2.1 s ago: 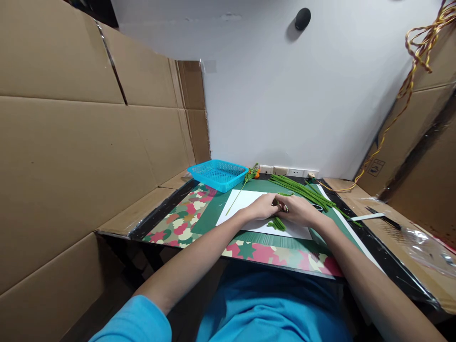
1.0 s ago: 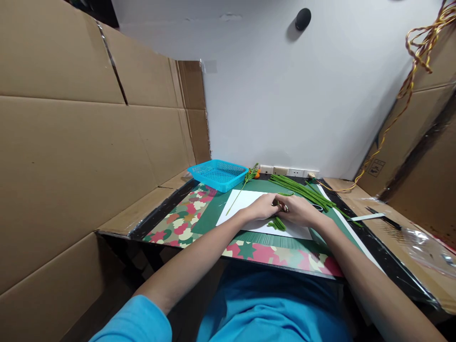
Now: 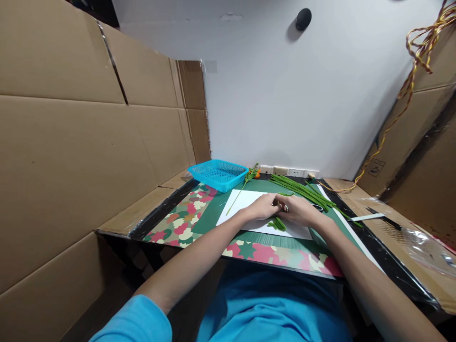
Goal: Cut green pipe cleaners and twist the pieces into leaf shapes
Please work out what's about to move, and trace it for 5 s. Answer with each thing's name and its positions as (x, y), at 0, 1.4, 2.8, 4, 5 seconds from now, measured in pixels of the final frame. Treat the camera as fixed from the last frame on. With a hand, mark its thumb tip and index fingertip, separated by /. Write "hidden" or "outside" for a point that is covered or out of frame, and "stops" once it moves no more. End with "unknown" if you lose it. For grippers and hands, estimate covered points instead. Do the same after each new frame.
left hand: (279, 209)/(284, 209) (284, 199)/(281, 197) stops

